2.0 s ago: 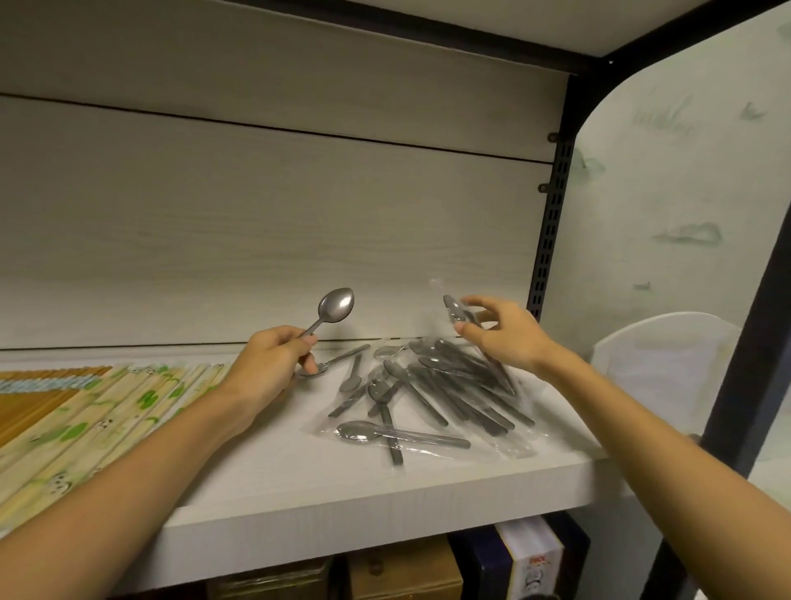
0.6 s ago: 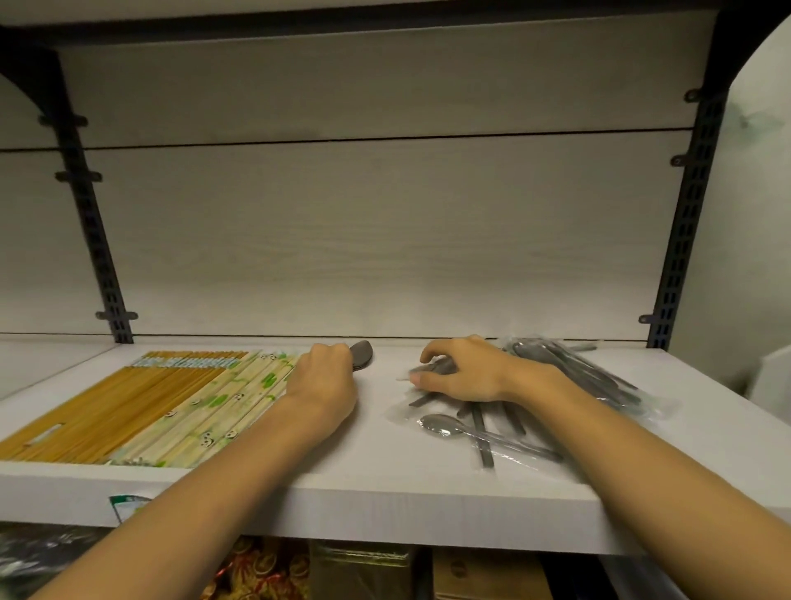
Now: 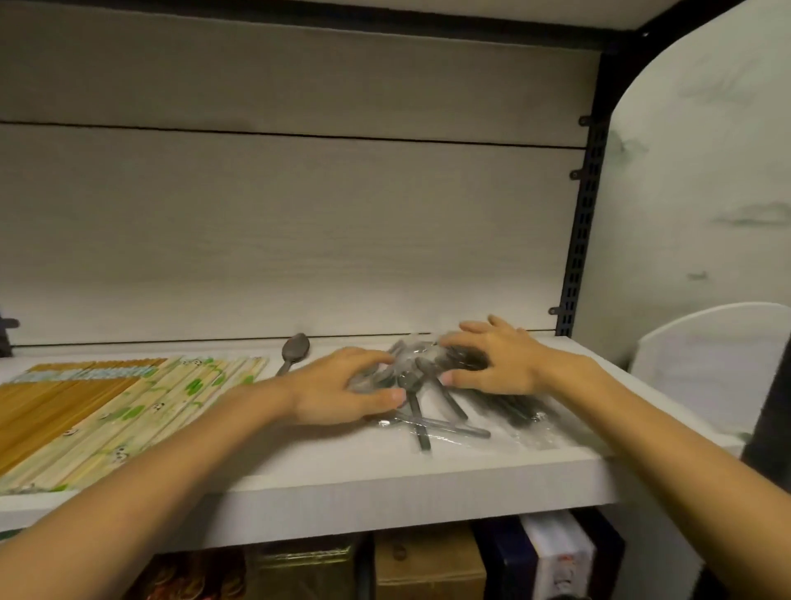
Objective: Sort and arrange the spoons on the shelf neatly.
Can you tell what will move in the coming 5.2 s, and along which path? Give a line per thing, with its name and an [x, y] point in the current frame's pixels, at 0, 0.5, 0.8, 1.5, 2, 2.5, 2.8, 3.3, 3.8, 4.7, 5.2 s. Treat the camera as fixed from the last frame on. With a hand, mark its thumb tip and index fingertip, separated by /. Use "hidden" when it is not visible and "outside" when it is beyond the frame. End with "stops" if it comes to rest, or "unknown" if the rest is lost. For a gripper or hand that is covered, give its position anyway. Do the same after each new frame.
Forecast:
small plastic-wrapped spoon: hidden hidden hidden [347, 390] [360, 375] [339, 361] [322, 360] [313, 351] [314, 359] stops
small plastic-wrapped spoon: [357, 355] [357, 355] [357, 355] [357, 355] [397, 305] [369, 357] [354, 366] [333, 361] stops
small plastic-wrapped spoon: [418, 418] [418, 418] [418, 418] [418, 418] [418, 418] [418, 418] [418, 418] [418, 418] [418, 418] [485, 384] [481, 360]
small plastic-wrapped spoon: hidden hidden hidden hidden hidden hidden hidden hidden [431, 360] [396, 372] [397, 369]
pile of plastic-wrapped spoons: [476, 384] [527, 370] [534, 378] [534, 368] stops
long plastic-wrapped spoon: [435, 424] [467, 384] [465, 399] hidden hidden hidden hidden hidden hidden hidden hidden
left hand: [401, 390]/[397, 359] [458, 381]/[469, 378] [435, 379]/[450, 379] [343, 366]/[368, 373] [367, 399]/[354, 392] [334, 381]/[341, 377] [332, 379]/[322, 386] [336, 374]/[313, 387] [334, 379]/[328, 380] [403, 387]/[414, 387] [416, 377]/[422, 380]
right hand: [441, 375]/[438, 343] [516, 363]/[508, 331] [517, 350]/[510, 338] [433, 342]/[409, 334] [402, 309]/[408, 311] [363, 346]/[359, 355] [356, 364]/[354, 360] [347, 376]/[336, 379] [449, 329]/[443, 332] [476, 403]/[486, 407] [468, 352]/[471, 373]

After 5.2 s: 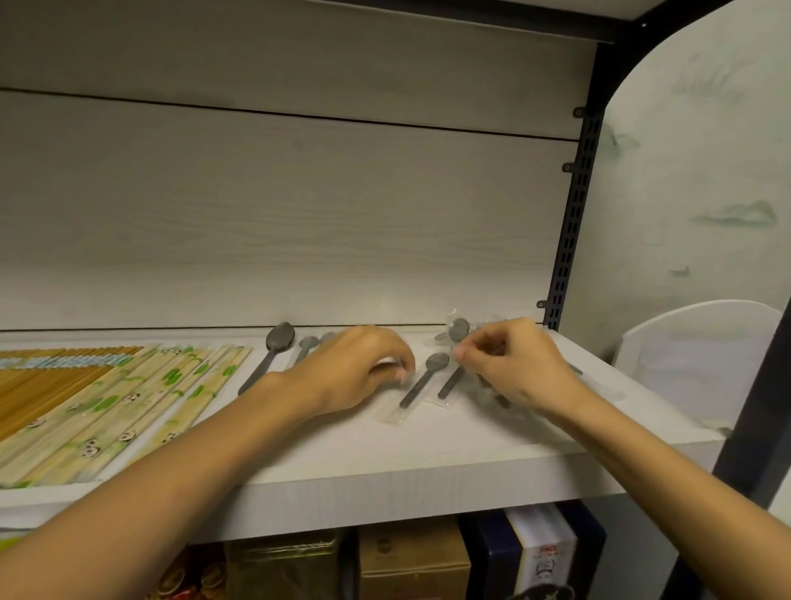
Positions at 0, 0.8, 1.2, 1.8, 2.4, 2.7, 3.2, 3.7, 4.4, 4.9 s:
small plastic-wrapped spoon: [471, 353] [347, 362] [343, 359] stops
small plastic-wrapped spoon: [386, 361] [298, 311] [316, 307] [340, 342] [371, 354] [369, 351] [359, 347] [364, 355] stops
small plastic-wrapped spoon: hidden [463, 359] [463, 359] [463, 359] [463, 359] [463, 359] [463, 359] [464, 362] [465, 367] [469, 378]
left hand: [404, 369]/[410, 372] [299, 321]/[300, 332] [279, 337]/[295, 326] [296, 320]/[304, 294] [337, 381]/[336, 385] [332, 380]/[330, 387] [346, 390]/[358, 378] [344, 392]/[349, 380] [434, 417]/[434, 411] [408, 380]/[405, 384]
right hand: [458, 345]/[460, 366] [352, 354]/[356, 366] [347, 359]/[347, 357] [366, 337]/[355, 344] [385, 342]/[384, 350] [369, 356]/[385, 375] [366, 355]/[377, 372] [398, 330]/[393, 331] [453, 386]/[462, 401] [459, 346]/[458, 365]

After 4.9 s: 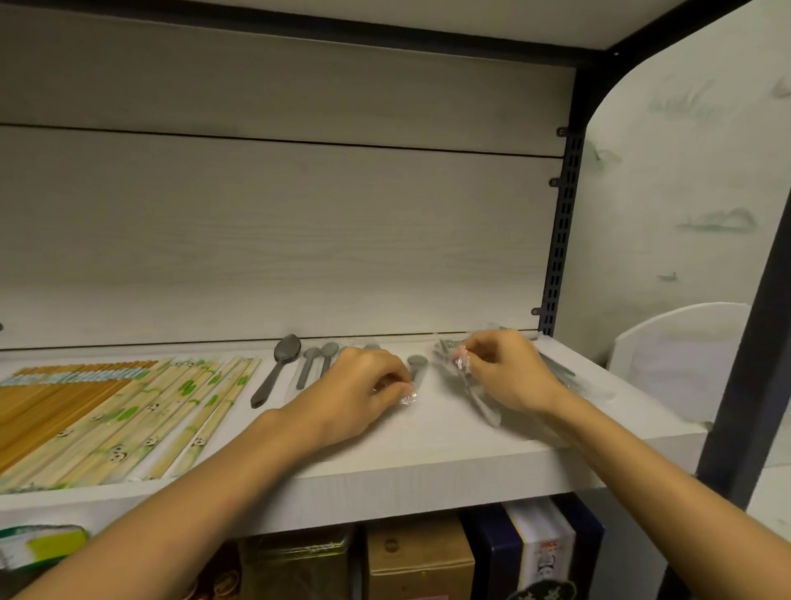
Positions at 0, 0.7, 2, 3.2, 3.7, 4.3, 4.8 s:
small plastic-wrapped spoon: [412, 377] [288, 390] [277, 398] [283, 405] stops
small plastic-wrapped spoon: [467, 381] [397, 368] [308, 415] [304, 417] [314, 426] [301, 420] [311, 419]
small plastic-wrapped spoon: hidden [393, 399] [387, 397] [434, 382] [427, 367] [325, 400] [343, 392]
left hand: [410, 384]/[408, 388] [295, 406]/[296, 404] [298, 422]/[306, 397] [313, 422]/[315, 418] [329, 417]/[328, 415] [316, 422]/[316, 418] [319, 425]/[327, 418]
right hand: [457, 352]/[456, 369] [396, 359]/[390, 371] [366, 386]/[370, 388] [449, 401]/[440, 382] [453, 379]/[438, 387] [337, 398]/[340, 407] [355, 392]/[355, 394]

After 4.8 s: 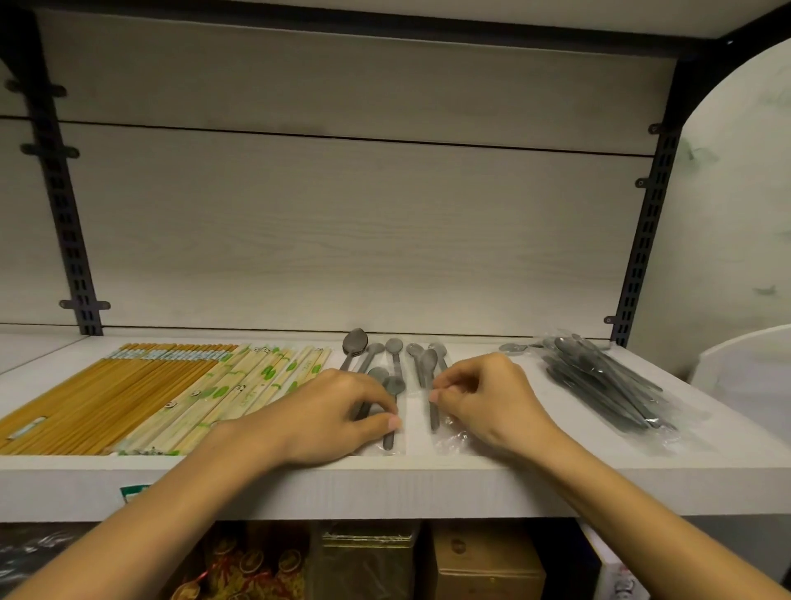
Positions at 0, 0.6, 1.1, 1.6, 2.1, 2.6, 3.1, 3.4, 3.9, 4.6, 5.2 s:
small plastic-wrapped spoon: [370, 396] [369, 394] [374, 403] [384, 409] stops
small plastic-wrapped spoon: [391, 412] [409, 414] stops
small plastic-wrapped spoon: hidden hidden hidden hidden [606, 350] [632, 345] [656, 368] [640, 364] [533, 337] [476, 360] [469, 362]
small plastic-wrapped spoon: hidden hidden hidden hidden hidden hidden [580, 393] [559, 369] [469, 348] [422, 328] [426, 332]
left hand: [401, 419]/[405, 413] [382, 411]/[385, 402] [374, 382]/[363, 378] [390, 382]/[394, 375] [443, 368]/[438, 368] [530, 371]/[520, 370] [607, 404]/[606, 388] [579, 386]/[582, 382] [475, 361]/[471, 350] [421, 337]/[426, 318] [425, 341]/[428, 323]
right hand: [432, 389]/[433, 392] [426, 402]/[424, 395] [438, 381]/[436, 382] [431, 398]/[419, 387] [590, 348]/[599, 347] [618, 333]/[618, 342] [622, 355]/[633, 356] [615, 349]/[619, 349] [528, 326]/[523, 317] [472, 321]/[475, 334] [475, 352]/[455, 348]

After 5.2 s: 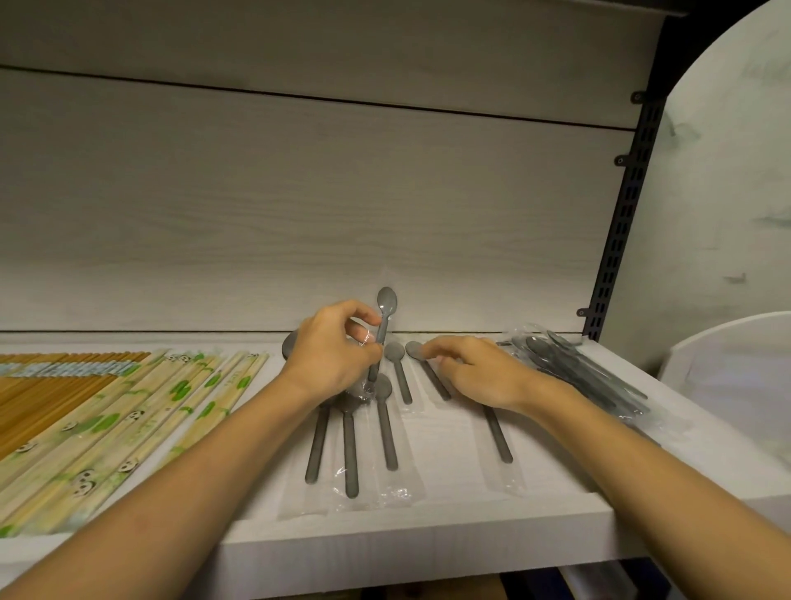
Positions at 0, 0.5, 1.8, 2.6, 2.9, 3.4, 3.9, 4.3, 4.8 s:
small plastic-wrapped spoon: [381, 333] [376, 353] [394, 369] [458, 413] [445, 428] stops
small plastic-wrapped spoon: [496, 429] [493, 416] [416, 428] stops
small plastic-wrapped spoon: [490, 347] [490, 347] [490, 347] [490, 347] [490, 347] [490, 347] [498, 343] [495, 344] [446, 315]
small plastic-wrapped spoon: hidden hidden hidden hidden hidden [571, 407] [572, 388] [561, 380] [545, 371]
left hand: [376, 346]/[380, 324] [376, 358]/[380, 350] [378, 388]/[372, 348] [388, 365]/[390, 350] [395, 359]/[399, 349] [463, 357]/[465, 352] [490, 353]/[485, 331] [476, 337]/[478, 337] [408, 276]/[417, 273]
right hand: [437, 356]/[414, 351] [475, 389]/[492, 382] [434, 364]/[437, 372] [475, 409]/[467, 417] [455, 398]/[466, 425] [570, 414]/[587, 431] [566, 399]/[584, 414] [575, 389]/[580, 408] [553, 377]/[577, 407]

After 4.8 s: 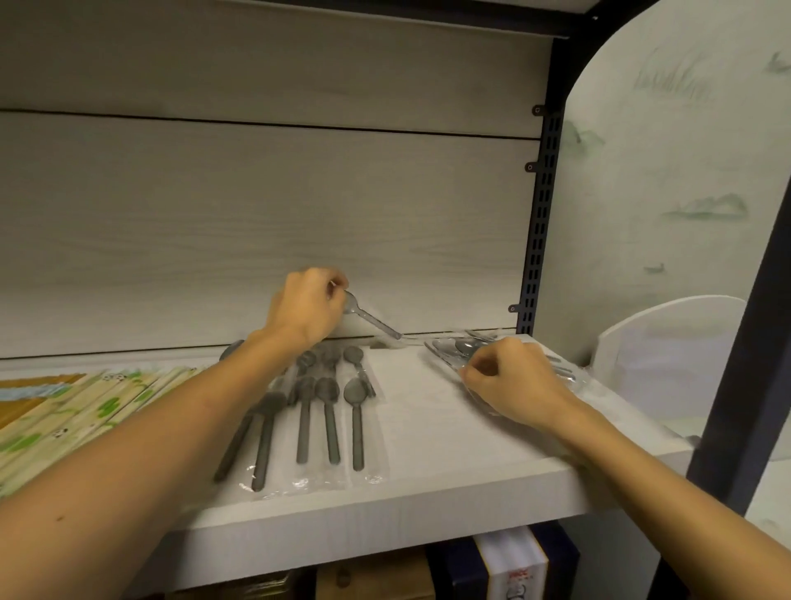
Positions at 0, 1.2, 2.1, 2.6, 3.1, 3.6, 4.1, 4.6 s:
small plastic-wrapped spoon: [371, 318] [353, 383] [372, 382] [357, 385] [357, 385] hidden hidden hidden
small plastic-wrapped spoon: [451, 362] [390, 375] stops
large bare metal spoon: hidden [383, 346] [395, 340] [398, 300] [308, 273] [223, 350] [217, 375] [204, 382]
left hand: [334, 284]/[346, 281] [324, 331]/[320, 322] [347, 345]/[344, 319] [333, 341]/[327, 328] [250, 325]/[246, 318] [195, 364]/[194, 362] [193, 371]/[196, 376] [212, 390]/[202, 381]
right hand: [466, 368]/[483, 393] [432, 383]/[416, 381] [395, 338]/[400, 336] [399, 299]/[394, 299] [306, 258]/[318, 240] [225, 341]/[221, 345] [216, 367]/[228, 361] [217, 370]/[226, 360]

